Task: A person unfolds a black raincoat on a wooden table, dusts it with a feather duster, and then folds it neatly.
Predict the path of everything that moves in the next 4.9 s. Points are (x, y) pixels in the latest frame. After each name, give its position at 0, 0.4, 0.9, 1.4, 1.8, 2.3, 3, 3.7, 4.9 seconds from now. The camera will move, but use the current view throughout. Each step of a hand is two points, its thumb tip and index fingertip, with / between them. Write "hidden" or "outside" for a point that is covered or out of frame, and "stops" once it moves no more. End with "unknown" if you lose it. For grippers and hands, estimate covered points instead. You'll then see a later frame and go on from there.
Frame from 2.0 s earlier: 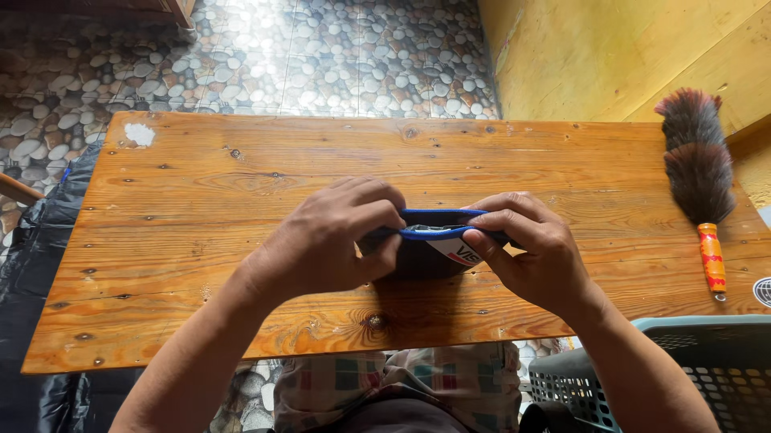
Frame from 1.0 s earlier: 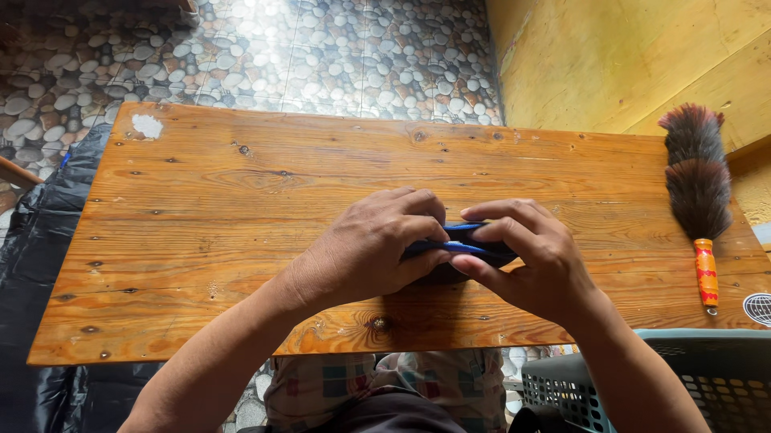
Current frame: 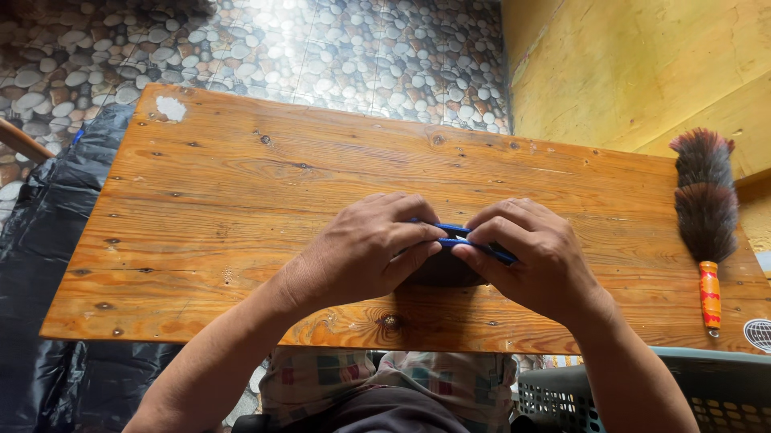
black raincoat pouch with blue zipper: (446, 259) (443, 258) (440, 258) (439, 260) (434, 263) (433, 259) (427, 276) (416, 268) (419, 255)
left hand: (439, 254)/(444, 245) (436, 248)/(444, 226) (432, 255)/(431, 229) (430, 255)/(426, 227) (429, 252)/(430, 229) (426, 248)/(424, 242) (427, 253)/(426, 241) (422, 240)/(426, 229) (401, 232)/(409, 215)
right hand: (459, 256)/(475, 254) (458, 253)/(472, 241) (458, 248)/(460, 238) (459, 255)/(430, 233) (449, 263)/(429, 242) (392, 268)/(389, 252) (391, 263)/(400, 264) (422, 232)/(414, 223) (439, 261)/(431, 228)

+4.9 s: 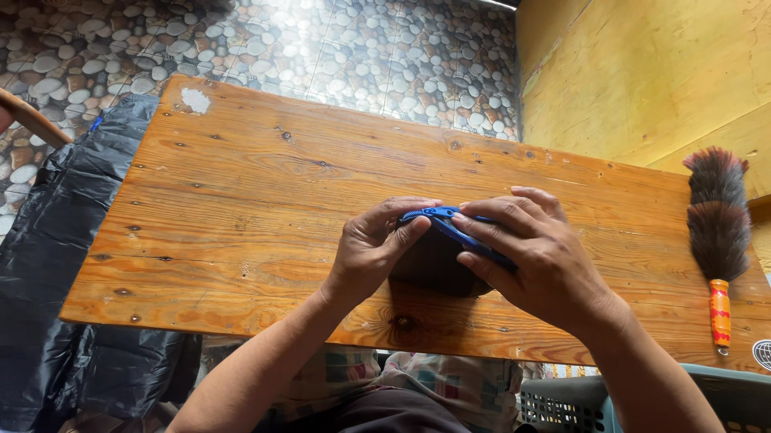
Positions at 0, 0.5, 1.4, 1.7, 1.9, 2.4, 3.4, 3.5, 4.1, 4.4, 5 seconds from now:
left hand: (426, 231)/(435, 215) (423, 239)/(431, 214) (432, 253)/(438, 236) (423, 242)/(422, 236) (416, 238)/(431, 238) (447, 263)/(442, 239) (450, 255)/(429, 245) (448, 255)/(431, 245) (449, 250)/(453, 230) (433, 254)/(442, 229) (409, 235)/(417, 205)
right hand: (464, 262)/(457, 229) (468, 260)/(450, 237) (462, 264)/(449, 243) (462, 264)/(446, 241) (461, 264)/(444, 241) (461, 265)/(448, 241) (464, 259)/(472, 249) (466, 258)/(469, 226) (460, 260)/(452, 240) stops

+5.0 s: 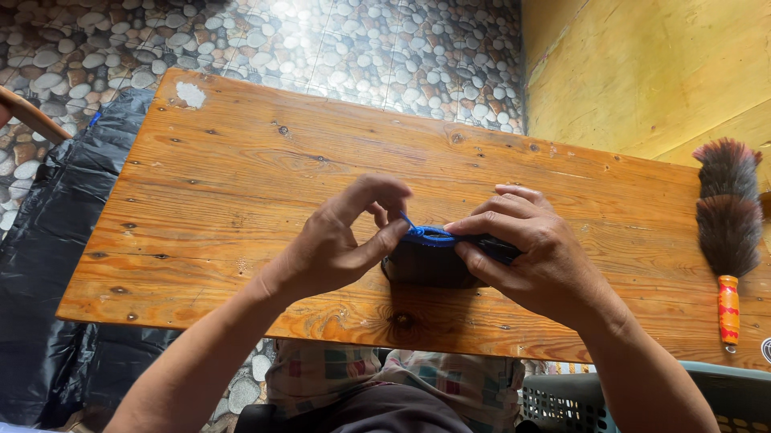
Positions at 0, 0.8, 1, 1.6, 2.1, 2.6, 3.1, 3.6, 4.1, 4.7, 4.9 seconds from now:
black raincoat pouch with blue zipper: (441, 259) (444, 263) (447, 245) (444, 238) (422, 259) (436, 241) (482, 240) (485, 243) (478, 247) (473, 249) (466, 253)
left hand: (404, 234)/(413, 203) (441, 247)/(440, 239) (440, 248)/(438, 236) (428, 241)/(427, 227) (424, 237)/(427, 215) (402, 220)/(407, 207) (479, 267)/(467, 242) (475, 257)/(447, 253) (473, 263)/(452, 240) (467, 251)/(491, 221) (465, 254)/(468, 223)
right hand: (459, 255)/(450, 242) (457, 256)/(454, 239) (402, 254)/(445, 223) (430, 212)/(443, 223) (450, 214)/(461, 231) (477, 267)/(500, 222) (493, 269)/(496, 239) (494, 267)/(502, 257) (490, 256)/(503, 251) (478, 259)/(485, 226) (479, 254)/(475, 236)

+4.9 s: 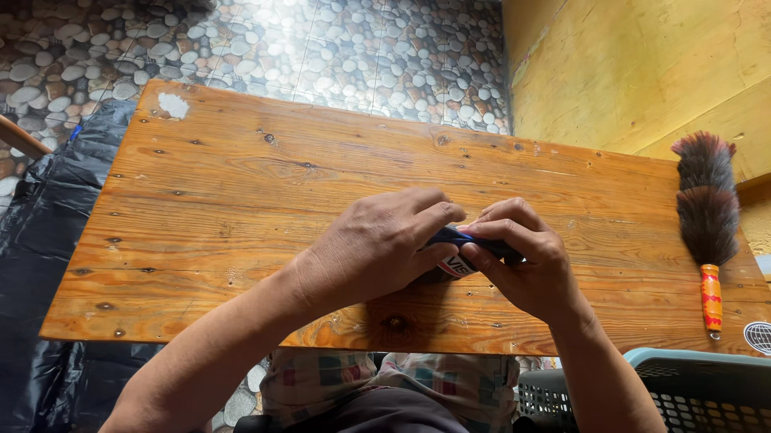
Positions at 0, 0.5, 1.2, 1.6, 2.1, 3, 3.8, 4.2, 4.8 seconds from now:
black raincoat pouch with blue zipper: (455, 255) (446, 256) (441, 257) (445, 259) (448, 259) (436, 255) (435, 258) (442, 261) (474, 238)
left hand: (455, 257)/(457, 225) (445, 235)/(436, 236) (409, 244)/(410, 249) (420, 238)/(431, 233) (417, 226)/(430, 232) (400, 237)/(407, 233) (405, 244)/(412, 233) (409, 229)/(425, 231) (438, 221)/(452, 227)
right hand: (469, 256)/(464, 238) (469, 257)/(465, 239) (467, 256)/(465, 240) (468, 254)/(465, 236) (468, 251)/(469, 232) (465, 251)/(463, 231) (464, 256)/(444, 241) (461, 256)/(448, 243) (467, 256)/(485, 208)

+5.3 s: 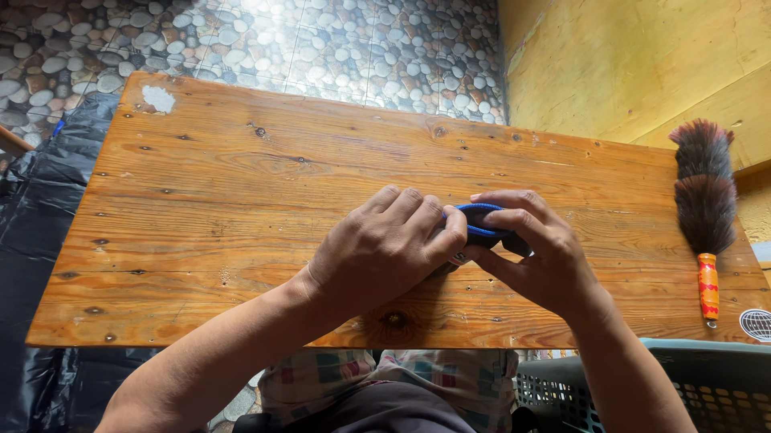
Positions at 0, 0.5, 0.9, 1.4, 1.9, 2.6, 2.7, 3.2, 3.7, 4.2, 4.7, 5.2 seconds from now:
black raincoat pouch with blue zipper: (475, 236) (503, 240) (513, 242) (514, 241) (515, 240) (468, 223) (476, 179) (475, 186) (473, 187) (482, 181) (471, 187) (494, 172)
feather duster with orange handle: (705, 214) (705, 214) (705, 214) (705, 214) (705, 214) (705, 214) (705, 214) (705, 214) (706, 206) (468, 214) (575, 174) (604, 122)
left hand: (449, 221)/(454, 221) (470, 215)/(478, 223) (475, 216)/(490, 222) (486, 217)/(495, 218) (483, 217)/(496, 220) (497, 189)/(494, 164) (455, 183)/(455, 139) (472, 191)/(460, 142) (437, 170)/(425, 152) (406, 146)/(410, 152) (444, 172)/(417, 158) (467, 207)/(445, 123)
right hand: (468, 256)/(486, 231) (472, 250)/(481, 227) (472, 259)/(516, 216) (474, 250)/(494, 227) (492, 245)/(503, 227) (496, 205)/(506, 189) (528, 188)/(532, 192) (484, 212)/(496, 175) (686, 254)/(715, 262) (535, 311)/(531, 269) (551, 238)/(569, 235) (553, 199)/(560, 192)

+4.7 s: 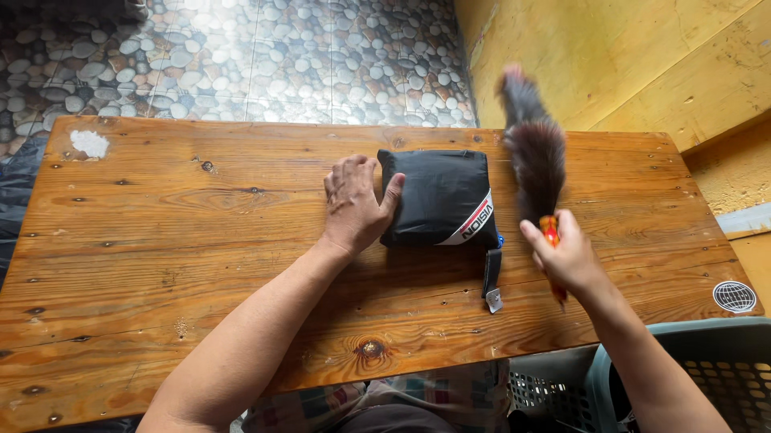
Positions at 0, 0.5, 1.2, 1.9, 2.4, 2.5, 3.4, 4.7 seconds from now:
black raincoat pouch with blue zipper: (436, 197) (457, 180) (438, 229) (429, 230) (429, 230) (429, 230) (390, 188) (390, 179)
feather duster with orange handle: (537, 174) (555, 124) (551, 206) (495, 228) (471, 232) (531, 214) (434, 177) (644, 173)
left hand: (404, 186)/(378, 173) (431, 221)/(399, 138) (392, 231)/(407, 230) (331, 186)/(339, 181) (367, 198)/(353, 211) (386, 209)/(366, 221) (384, 201)/(372, 169) (367, 185)/(358, 172)
right hand: (523, 238)/(541, 233) (518, 202)/(525, 194) (571, 297)/(575, 257) (552, 343)/(537, 290) (541, 323)/(532, 290) (532, 277)/(536, 287) (480, 298)/(476, 251) (646, 207)/(685, 189)

